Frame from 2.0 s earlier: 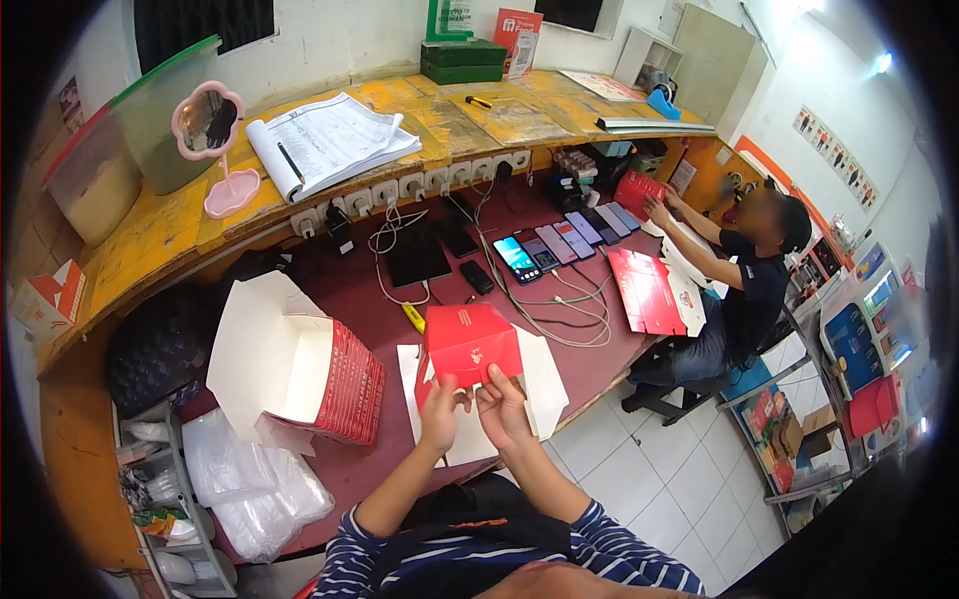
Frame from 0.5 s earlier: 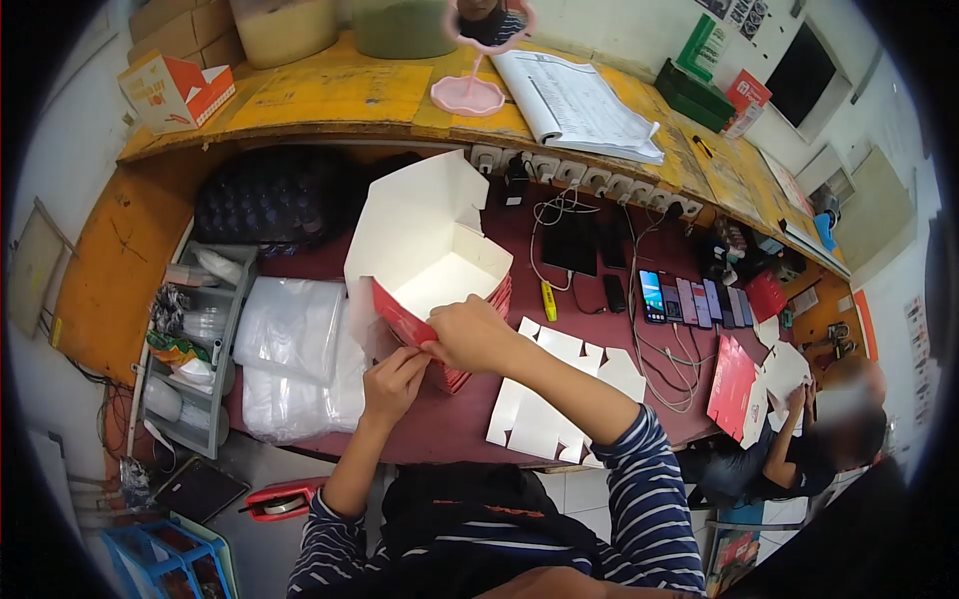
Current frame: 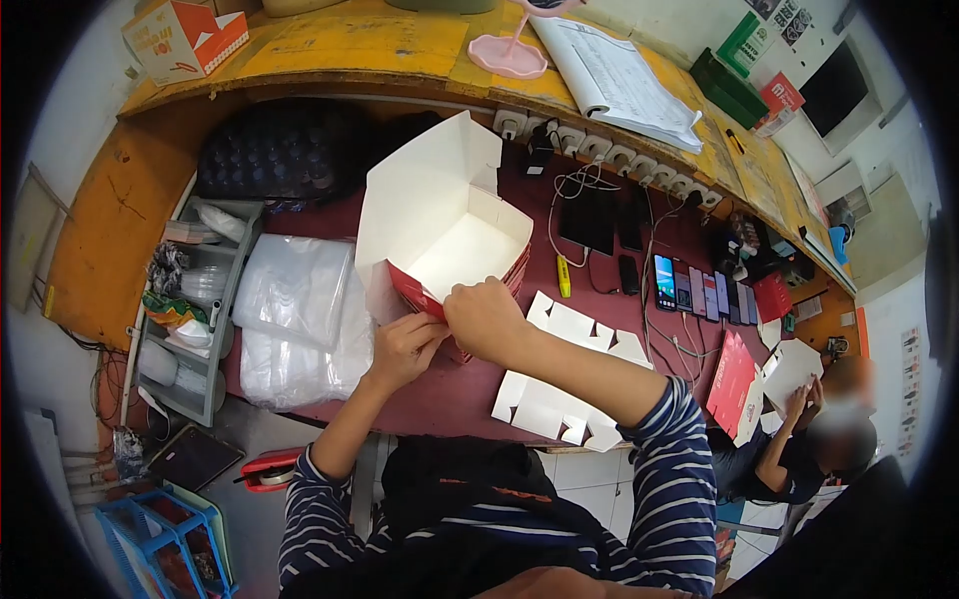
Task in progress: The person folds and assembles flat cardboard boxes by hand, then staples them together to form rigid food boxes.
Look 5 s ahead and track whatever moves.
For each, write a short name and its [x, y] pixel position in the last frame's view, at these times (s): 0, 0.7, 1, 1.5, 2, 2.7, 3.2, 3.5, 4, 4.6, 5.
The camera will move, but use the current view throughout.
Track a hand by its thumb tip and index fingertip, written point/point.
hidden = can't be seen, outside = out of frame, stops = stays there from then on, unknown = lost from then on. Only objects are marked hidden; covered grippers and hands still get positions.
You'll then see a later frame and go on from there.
stack of nested red food boxes: [509, 279] [509, 279] [509, 279] [509, 279] [481, 323] [432, 308] stops
red and white cardboard food box: [454, 252] [478, 259] [471, 258] [478, 264] [451, 267] [416, 269] stops
red and white cardboard food box: [566, 382] [566, 382] [566, 382] [566, 382] [566, 382] [566, 382] [580, 376] [578, 379] [632, 339] [654, 397] [675, 403]
left hand: [443, 334]/[443, 330] [424, 324]/[426, 300] [435, 325]/[431, 309] [492, 339]/[480, 335] [455, 335]/[444, 332] [545, 435]/[563, 400] [564, 432]/[578, 409] [568, 416]/[559, 415] [628, 391]/[635, 368] [640, 370]/[669, 376] [635, 374]/[652, 390]
right hand: [460, 323]/[466, 317] [437, 306]/[445, 305] [444, 277]/[468, 278] [499, 209]/[514, 215] [539, 201]/[538, 203] [600, 422]/[592, 421] [542, 440]/[530, 445] [539, 449]/[531, 450] [684, 440]/[678, 434] [675, 439]/[685, 429] [609, 436]/[639, 425]

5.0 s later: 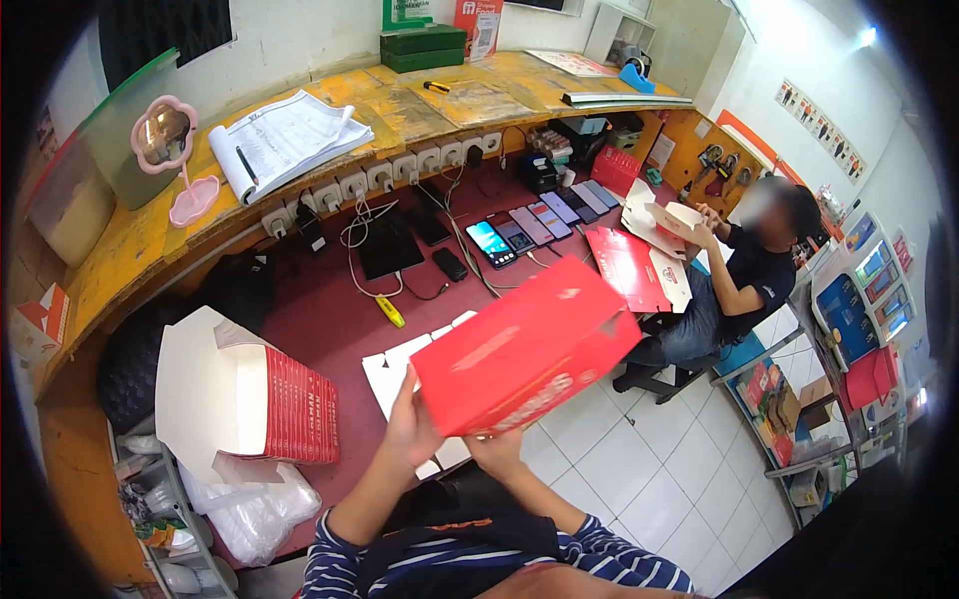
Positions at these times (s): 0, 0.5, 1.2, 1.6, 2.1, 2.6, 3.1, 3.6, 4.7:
red and white cardboard food box: [521, 349] [456, 346] [437, 360] [437, 347] [434, 368] [316, 339] [215, 400] [222, 402] [253, 390]
left hand: [412, 366]/[456, 364] [386, 403]/[428, 399] [411, 399]/[402, 377] [434, 396]/[433, 383] [404, 395]/[409, 411] [309, 422]/[297, 405] [254, 467]/[247, 460] [260, 467]/[255, 463] [292, 443]/[252, 439]
right hand: [456, 427]/[470, 401] [529, 376]/[516, 369] [499, 371]/[493, 358] [458, 384]/[465, 377] [432, 404]/[459, 369] [323, 448]/[313, 413] [239, 453]/[249, 438] [251, 447]/[253, 441] [230, 346]/[249, 325]

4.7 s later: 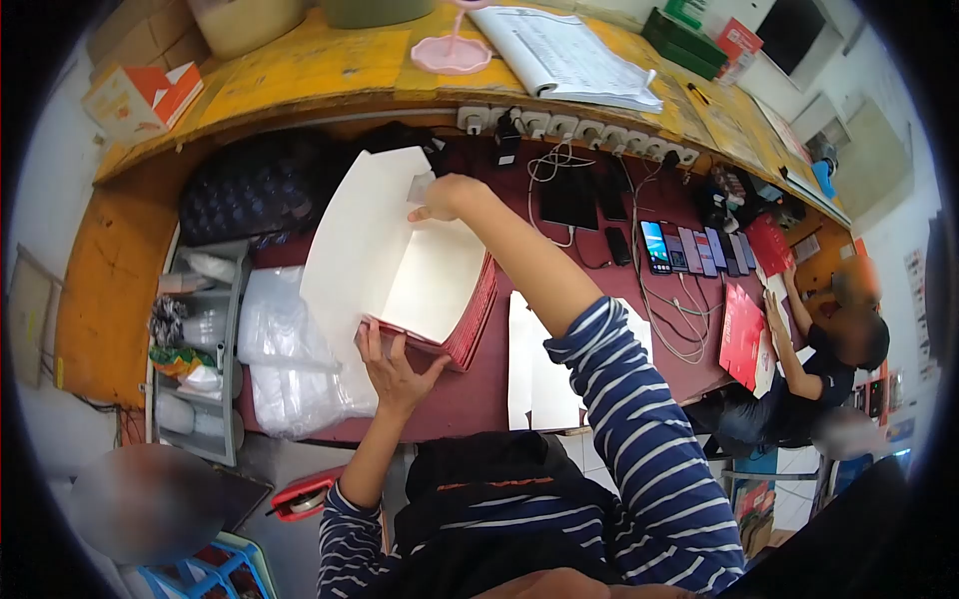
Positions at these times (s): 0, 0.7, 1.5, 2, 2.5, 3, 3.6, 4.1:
stack of nested red food boxes: [468, 326] [458, 309] [433, 305] stops
red and white cardboard food box: [420, 277] [416, 261] [392, 258] stops
red and white cardboard food box: [551, 371] [551, 371] [551, 371] [615, 339] [619, 332] [602, 346] [664, 358] [686, 362]
left hand: [439, 351]/[401, 332] [435, 352]/[386, 323] [565, 421]/[576, 383] [580, 356]/[569, 361] [621, 366]/[625, 351] [633, 387]/[630, 347] [621, 333]/[654, 337] [629, 348]/[650, 355]
right hand: [410, 219]/[437, 207] [480, 164]/[486, 178] [614, 399]/[599, 400] [546, 409]/[537, 405] [695, 406]/[686, 391] [666, 399]/[665, 391] [672, 401]/[679, 391] [627, 410]/[648, 397]

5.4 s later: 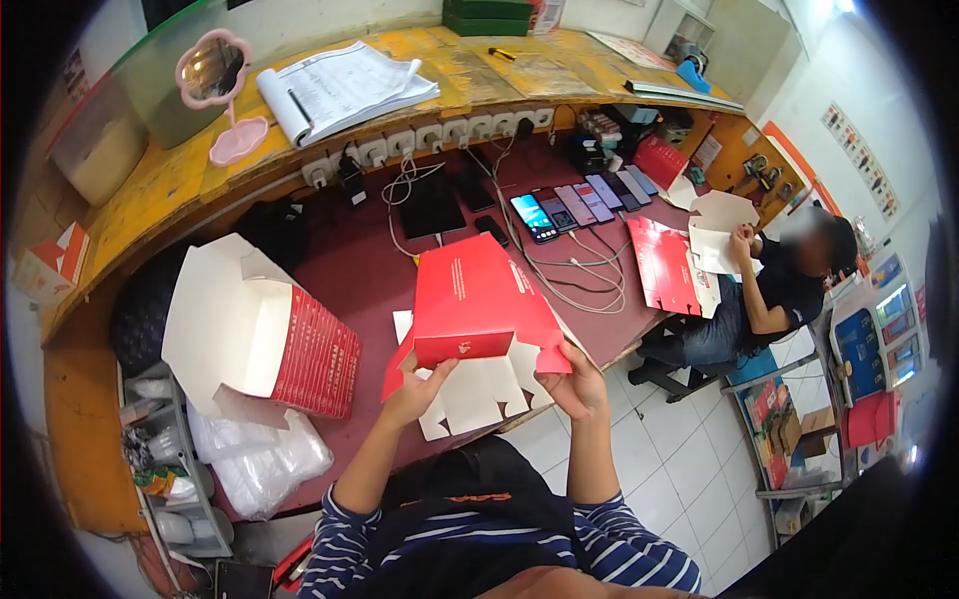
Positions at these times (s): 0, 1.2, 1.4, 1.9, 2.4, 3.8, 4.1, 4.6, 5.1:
stack of nested red food boxes: [316, 356] [316, 356] [316, 356] [316, 356] [316, 356] [316, 356] [314, 349] [291, 355] [291, 355]
red and white cardboard food box: [472, 304] [462, 352] [436, 345] [245, 340] [251, 330] [275, 327] [265, 326] [223, 331] [223, 331]
red and white cardboard food box: [472, 386] [472, 386] [472, 386] [472, 386] [472, 386] [472, 386] [472, 386] [472, 386] [475, 301]
left hand: [453, 361]/[448, 345] [452, 405]/[439, 417] [376, 388]/[349, 364] [269, 414]/[257, 404] [256, 410]/[252, 409] [298, 378]/[259, 373] [302, 374]/[270, 370] [472, 416]/[471, 395] [468, 362]/[471, 345]
right hand: [566, 344]/[552, 330] [456, 361]/[466, 341] [390, 405]/[387, 370] [242, 412]/[254, 399] [246, 389]/[257, 377] [249, 275]/[268, 267] [279, 236]/[275, 231] [472, 419]/[469, 422] [521, 386]/[498, 390]

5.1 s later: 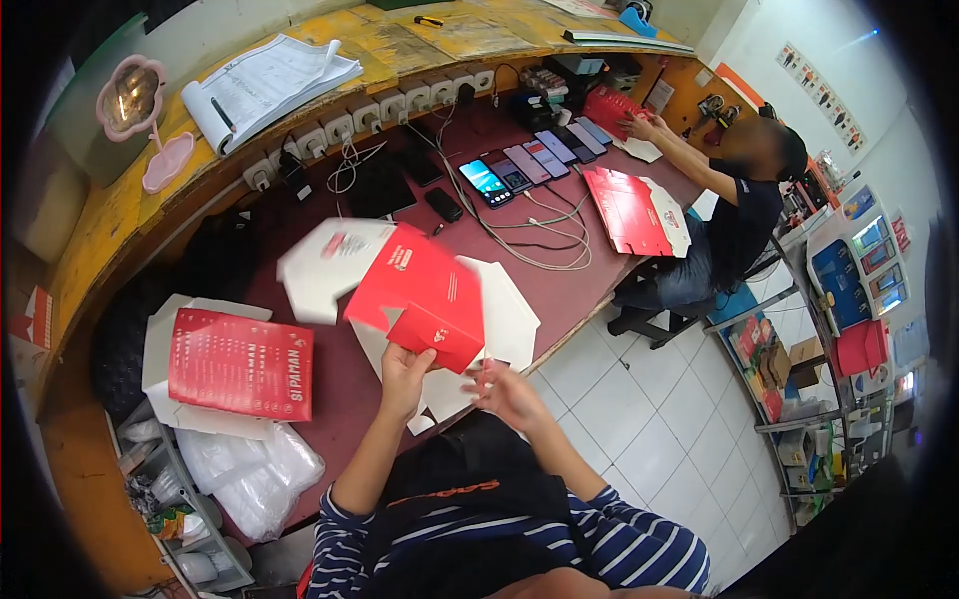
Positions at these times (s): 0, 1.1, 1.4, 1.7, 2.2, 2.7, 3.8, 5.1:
stack of nested red food boxes: [243, 365] [243, 365] [243, 365] [243, 365] [243, 365] [243, 365] [243, 365] [193, 391]
red and white cardboard food box: [408, 288] [441, 322] [489, 314] [465, 330] [346, 324] [244, 365] [318, 354] [170, 385]
left hand: [430, 346]/[431, 327] [392, 339]/[429, 318] [422, 359]/[425, 338] [358, 343]/[389, 335] [310, 403]/[338, 398] [270, 435]/[258, 419] [289, 400]/[294, 415] [251, 441]/[245, 426]
right hand: [492, 361]/[469, 368] [501, 343]/[500, 332] [477, 383]/[503, 353] [475, 375]/[469, 349] [408, 350]/[400, 329] [310, 353]/[303, 352] [303, 366]/[304, 344] [187, 463]/[188, 448]

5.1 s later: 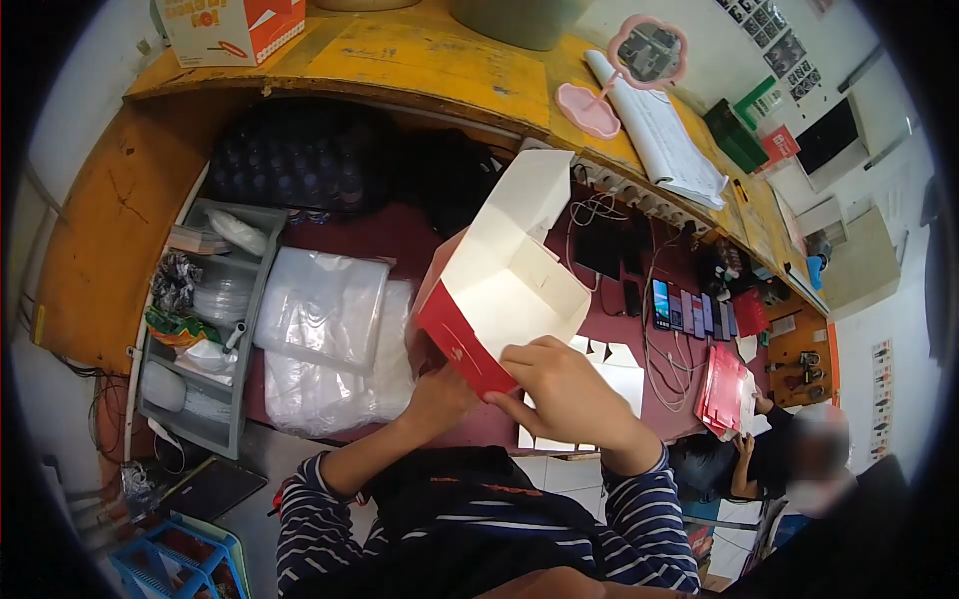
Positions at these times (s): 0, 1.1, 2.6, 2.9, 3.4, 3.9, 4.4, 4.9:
stack of nested red food boxes: [435, 292] [457, 377] [516, 318] stops
red and white cardboard food box: [502, 299] [515, 299] [531, 251] stops
red and white cardboard food box: [602, 382] [602, 382] [585, 392] [626, 385] [632, 396] [637, 422] [633, 444] [630, 399]
left hand: [480, 386]/[489, 372] [444, 363]/[454, 346] [514, 323]/[516, 298] [568, 410]/[557, 416] [631, 436]/[638, 419] [637, 405]/[651, 396] [616, 390]/[624, 398] [615, 420]/[633, 420]
right hand: [499, 395]/[509, 382] [481, 353]/[488, 346] [535, 410]/[540, 409] [624, 416]/[619, 415] [679, 469]/[682, 466] [664, 467]/[678, 461] [658, 481]/[661, 456] [672, 456]/[674, 438]

